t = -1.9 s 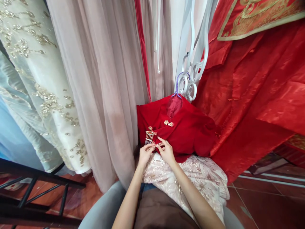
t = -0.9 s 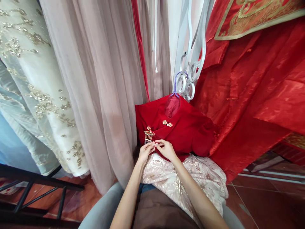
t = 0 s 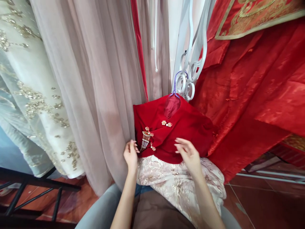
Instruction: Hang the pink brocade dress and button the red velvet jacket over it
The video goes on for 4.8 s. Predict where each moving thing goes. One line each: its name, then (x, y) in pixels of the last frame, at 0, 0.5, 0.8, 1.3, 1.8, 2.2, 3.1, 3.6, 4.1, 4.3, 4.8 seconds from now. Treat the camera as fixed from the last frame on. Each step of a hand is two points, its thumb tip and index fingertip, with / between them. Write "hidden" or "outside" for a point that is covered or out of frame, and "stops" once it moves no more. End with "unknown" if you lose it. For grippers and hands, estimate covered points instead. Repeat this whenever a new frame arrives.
red velvet jacket: (173, 130) (172, 131) (172, 130) (172, 130) (172, 130) (172, 130) (176, 128) (178, 129) (181, 124) (184, 123) (177, 110)
left hand: (133, 141)/(135, 143) (151, 148)/(152, 146) (152, 150)/(153, 149) (155, 150)/(153, 150) (155, 152)/(153, 152) (156, 153)/(153, 152) (159, 130)/(155, 126) (171, 126)/(169, 126) (158, 117)/(160, 110) (151, 118)/(152, 106) (132, 107)/(134, 102)
right hand: (178, 146)/(178, 141) (162, 157)/(161, 152) (157, 159)/(158, 150) (156, 151)/(157, 150) (157, 152)/(157, 151) (157, 153)/(157, 151) (168, 160)/(168, 158) (168, 159)/(168, 158) (172, 138)/(169, 127) (160, 131)/(173, 120) (187, 118)/(204, 110)

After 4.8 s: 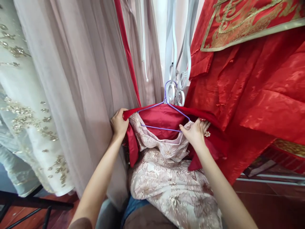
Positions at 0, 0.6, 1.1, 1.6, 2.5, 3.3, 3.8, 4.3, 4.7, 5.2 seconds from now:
red velvet jacket: (167, 119) (128, 161) stops
pink brocade dress: (169, 175) (172, 178) (173, 177) (174, 179) (175, 180) (173, 174) stops
left hand: (126, 116)/(128, 111) (130, 128)/(134, 121) (137, 116)/(139, 116) (127, 138)/(129, 139) (142, 119)/(142, 121) (149, 125)/(148, 128) (134, 121)/(135, 123) (124, 125)/(125, 127) (124, 125)/(125, 127) (125, 121)/(126, 122)
right hand: (180, 124)/(196, 117) (192, 125)/(191, 124) (194, 121)/(193, 121) (206, 136)/(206, 136) (213, 134)/(213, 135) (200, 112)/(200, 113) (198, 119)/(198, 119) stops

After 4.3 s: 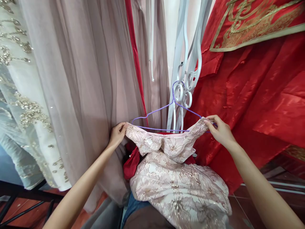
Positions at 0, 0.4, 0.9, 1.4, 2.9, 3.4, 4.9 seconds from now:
red velvet jacket: (132, 162) (132, 162) (132, 162) (132, 162) (132, 162) (132, 160) (177, 124)
pink brocade dress: (176, 178) (179, 180) (180, 179) (181, 182) stops
left hand: (128, 124)/(129, 125) (128, 124)/(129, 126) (129, 120)/(130, 121) (127, 122)/(127, 123) (132, 127)/(134, 125) (136, 147)/(131, 148) (138, 101)/(137, 102)
right hand: (205, 121)/(204, 120) (204, 121)/(204, 121) (203, 121)/(203, 121) (202, 121)/(203, 121) (210, 139)/(206, 140) (189, 150)/(191, 149) (206, 109)/(212, 108)

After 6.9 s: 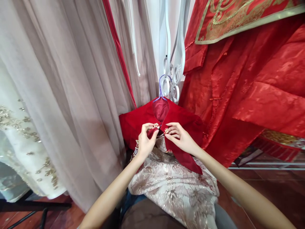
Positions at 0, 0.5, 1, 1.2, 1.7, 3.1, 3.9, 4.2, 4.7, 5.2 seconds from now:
red velvet jacket: (163, 124) (163, 124) (162, 124) (162, 123) (161, 123) (163, 134) (163, 137) (162, 136) stops
left hand: (157, 131)/(153, 126) (157, 132)/(155, 129) (162, 131)/(160, 132) (164, 131)/(160, 132) (165, 133)/(160, 134) (157, 150)/(154, 151) (140, 146)/(137, 141) (141, 143)/(139, 142) (143, 141)/(142, 140) (141, 143)/(143, 140)
right hand: (166, 136)/(167, 127) (163, 131)/(163, 128) (164, 128)/(161, 126) (164, 128)/(162, 126) (163, 129)/(162, 126) (174, 148)/(171, 150) (155, 150)/(153, 149) (157, 149)/(154, 148) (151, 142)/(144, 141) (145, 144)/(144, 140)

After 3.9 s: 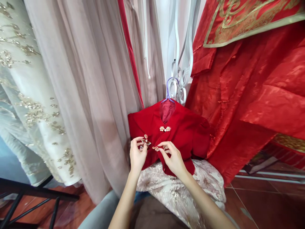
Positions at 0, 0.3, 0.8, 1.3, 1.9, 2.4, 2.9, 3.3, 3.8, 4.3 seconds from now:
left hand: (146, 144)/(144, 139) (147, 141)/(146, 140) (149, 139)/(149, 138) (148, 141)/(149, 138) (149, 144)/(150, 140) (149, 142)/(151, 140) (149, 143)/(150, 140) (150, 141)/(149, 140) (147, 159)/(147, 153) (146, 156)/(148, 154)
right hand: (161, 149)/(158, 147) (163, 148)/(159, 147) (157, 141)/(150, 139) (151, 143)/(150, 139) (152, 140)/(151, 140) (151, 140)/(150, 140) (150, 140)/(151, 139) (152, 141)/(154, 137) (155, 159)/(155, 156) (152, 160)/(152, 160)

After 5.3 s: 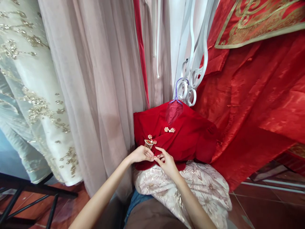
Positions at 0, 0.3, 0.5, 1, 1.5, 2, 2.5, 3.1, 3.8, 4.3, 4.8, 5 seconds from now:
left hand: (154, 162)/(154, 158) (154, 160)/(155, 158) (153, 160)/(154, 158) (150, 145)/(149, 144) (151, 160)/(152, 158) (154, 161)/(152, 159) (157, 158)/(155, 155) (154, 143)/(155, 142) (169, 134)/(169, 129) (174, 131)/(173, 133) (160, 124)/(164, 117) (150, 123)/(153, 111)
right hand: (155, 158)/(155, 148) (156, 158)/(156, 148) (157, 158)/(155, 149) (173, 154)/(171, 151) (161, 160)/(162, 157) (158, 162)/(158, 160) (159, 164)/(162, 163) (165, 165)/(166, 166) (172, 162)/(164, 162) (173, 162)/(166, 162) (172, 136)/(171, 128) (164, 137)/(178, 130)

